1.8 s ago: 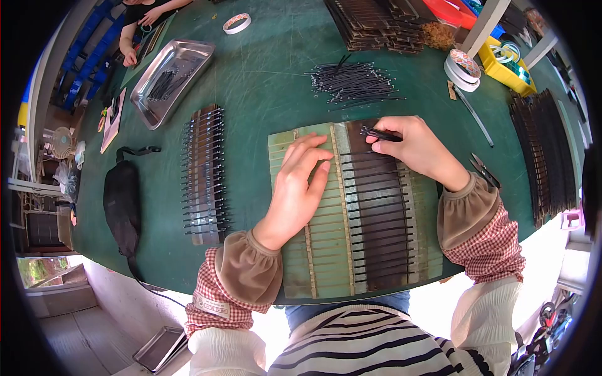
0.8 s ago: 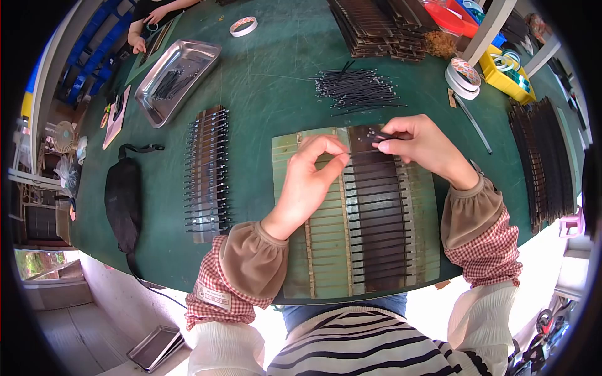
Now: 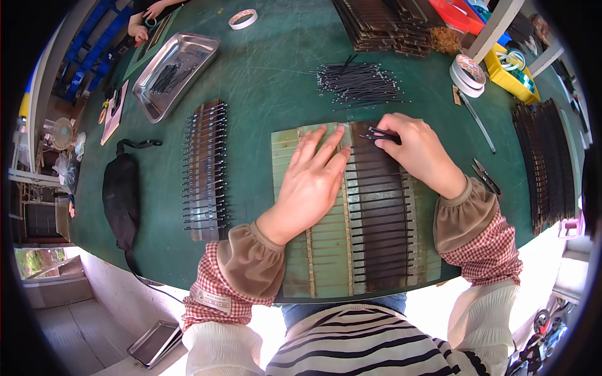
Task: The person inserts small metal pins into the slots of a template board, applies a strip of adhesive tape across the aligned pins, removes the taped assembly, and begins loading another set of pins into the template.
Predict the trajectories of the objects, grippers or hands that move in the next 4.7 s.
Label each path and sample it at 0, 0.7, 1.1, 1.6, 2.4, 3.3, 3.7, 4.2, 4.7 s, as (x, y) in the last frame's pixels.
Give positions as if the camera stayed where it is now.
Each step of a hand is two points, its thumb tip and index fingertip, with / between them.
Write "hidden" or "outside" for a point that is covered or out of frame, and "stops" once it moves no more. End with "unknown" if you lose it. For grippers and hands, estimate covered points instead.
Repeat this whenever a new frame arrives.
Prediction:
bunch of thin black pins: (383, 135) (392, 124) (387, 123) (388, 127) (384, 116) (392, 126) (407, 104) hidden hidden
green tape roll: hidden hidden hidden hidden hidden hidden hidden (270, 309) (284, 320)
left hand: (340, 167)/(347, 151) (340, 148)/(341, 143) (329, 148)/(334, 139) (330, 160)/(345, 141) (325, 141)/(329, 133) (325, 160)/(346, 140) (324, 161)/(334, 139) (266, 319)/(250, 313) (266, 308)/(268, 305)
right hand: (382, 143)/(382, 134) (382, 135)/(383, 134) (379, 134)/(378, 129) (382, 131)/(387, 124) (375, 125)/(374, 122) (386, 134)/(392, 127) (398, 112)/(396, 101) (370, 95)/(375, 88) (421, 124)/(421, 116)

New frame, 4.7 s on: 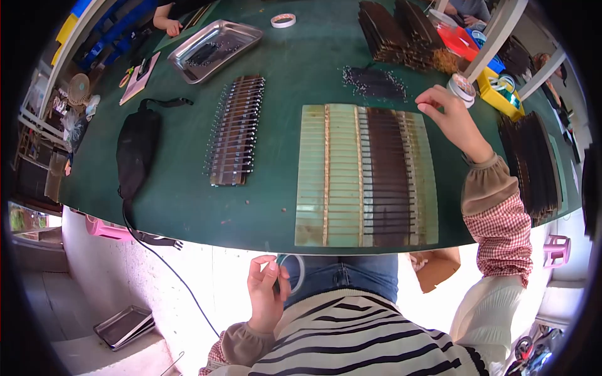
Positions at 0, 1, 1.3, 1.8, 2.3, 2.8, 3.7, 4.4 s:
green tape roll: (290, 274) (380, 266) (374, 280) (366, 280) (368, 279) stops
left hand: (271, 262)/(273, 261) (373, 268)/(374, 266) (375, 303)/(379, 301) (369, 312)/(379, 297) (371, 311)/(381, 298) (376, 310)/(371, 303) (374, 310)/(387, 293) (376, 309)/(387, 295)
right hand: (422, 107)/(422, 102) (398, 222)/(401, 219) (409, 74)/(408, 75) (370, 107)/(370, 105) (377, 112)/(369, 103) (387, 130)/(373, 121) (387, 151)/(371, 137) (389, 137)/(390, 135)

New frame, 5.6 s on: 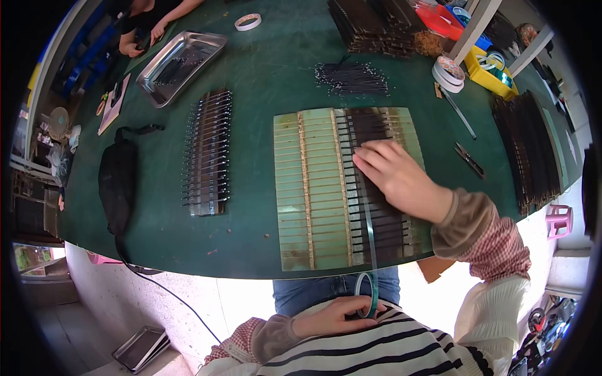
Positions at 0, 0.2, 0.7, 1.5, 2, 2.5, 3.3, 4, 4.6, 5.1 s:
black thread snips: (469, 160) (469, 160) (469, 160) (469, 160) (469, 160) (469, 160) (469, 160) (469, 160) (469, 160) (469, 147)
left hand: (372, 325)/(384, 307) (372, 326)/(385, 309) (372, 326)/(384, 309) (371, 326)/(383, 309) (372, 326)/(383, 309) (371, 324)/(382, 309) (371, 323)/(381, 310) (372, 321)/(381, 307) (365, 302)/(368, 308) (363, 278)/(368, 280)
right hand: (378, 179)/(359, 157) (386, 175)/(368, 152) (381, 190)/(361, 172) (389, 202)/(373, 179) (382, 225)/(363, 205) (392, 231)/(374, 204) (385, 254)/(369, 233) (388, 270)/(373, 250) (405, 262)/(391, 248) (470, 149)/(471, 139)

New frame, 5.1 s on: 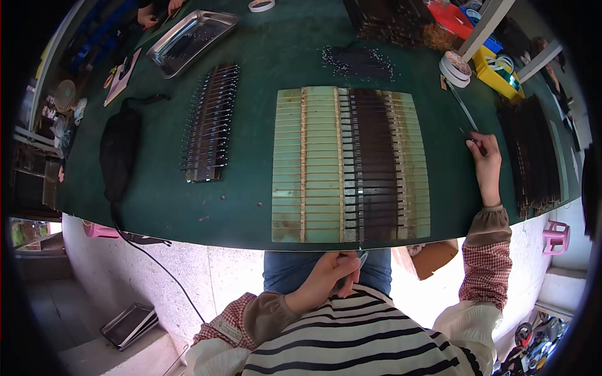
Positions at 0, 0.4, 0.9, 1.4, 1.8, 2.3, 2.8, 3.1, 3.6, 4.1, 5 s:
green tape roll: (356, 266) (358, 274) (361, 276) (368, 271) (372, 265) (374, 275) (375, 275) stops
black thread snips: (471, 139) (437, 207) (380, 245) (468, 184) stops
left hand: (354, 259)/(359, 262) (355, 263)/(360, 259) (357, 263)/(359, 262) (367, 274)/(367, 271) (369, 273)/(370, 267) (380, 306)/(392, 291) (382, 304)/(378, 297) (383, 303)/(391, 291) (385, 303)/(392, 291) (384, 304)/(390, 292) (384, 308)/(394, 293)
right hand: (472, 142)/(473, 133) (428, 212)/(433, 193) (389, 249)/(379, 239) (470, 188)/(473, 175) (388, 252)/(391, 247) (387, 84)/(385, 81) (378, 93)/(377, 89) (388, 99)/(377, 88) (396, 117)/(381, 102) (388, 110)/(390, 109) (402, 129)/(383, 109)

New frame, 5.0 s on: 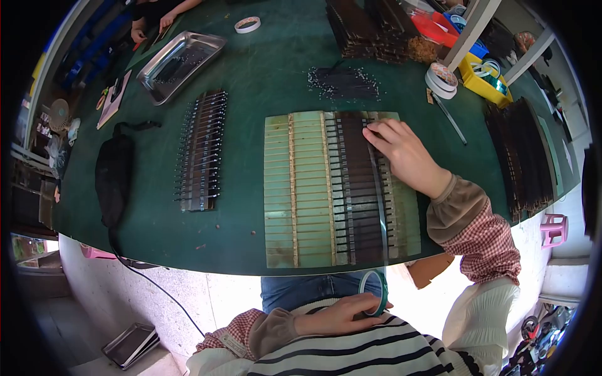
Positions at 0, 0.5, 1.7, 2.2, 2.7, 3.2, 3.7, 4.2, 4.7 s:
right hand: (389, 150)/(369, 131) (380, 145)/(379, 140) (402, 163)/(383, 142) (385, 158)/(383, 154) (385, 162)/(378, 152) (391, 178)/(371, 158) (400, 178)/(379, 163) (392, 202)/(373, 180) (400, 208)/(386, 180)

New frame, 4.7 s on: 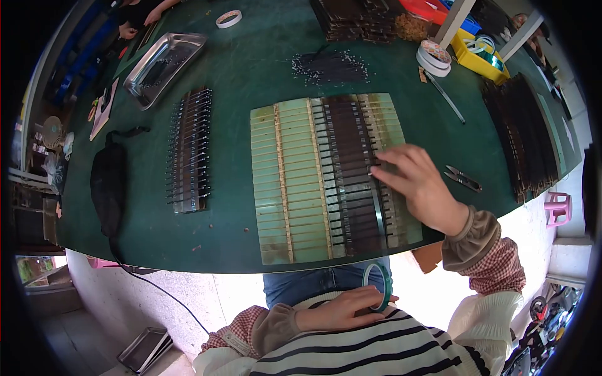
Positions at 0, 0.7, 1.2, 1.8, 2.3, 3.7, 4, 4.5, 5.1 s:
green tape roll: (377, 287) (376, 286) (376, 286) (378, 287) (377, 287) (372, 277) (372, 275) (370, 274) (373, 279)
left hand: (380, 319)/(397, 297) (381, 318)/(398, 296) (382, 317)/(391, 301) (382, 318)/(398, 299) (382, 317)/(398, 298) (379, 293)/(373, 304) (383, 291)/(377, 303) (379, 283)/(370, 300) (375, 271)/(380, 265)
right hand: (397, 194)/(380, 165) (399, 214)/(379, 190) (387, 206)/(387, 199) (395, 229)/(381, 207) (404, 234)/(386, 209) (401, 249)/(390, 241) (362, 222)/(349, 209) (358, 226)/(336, 210) (463, 178)/(465, 164)

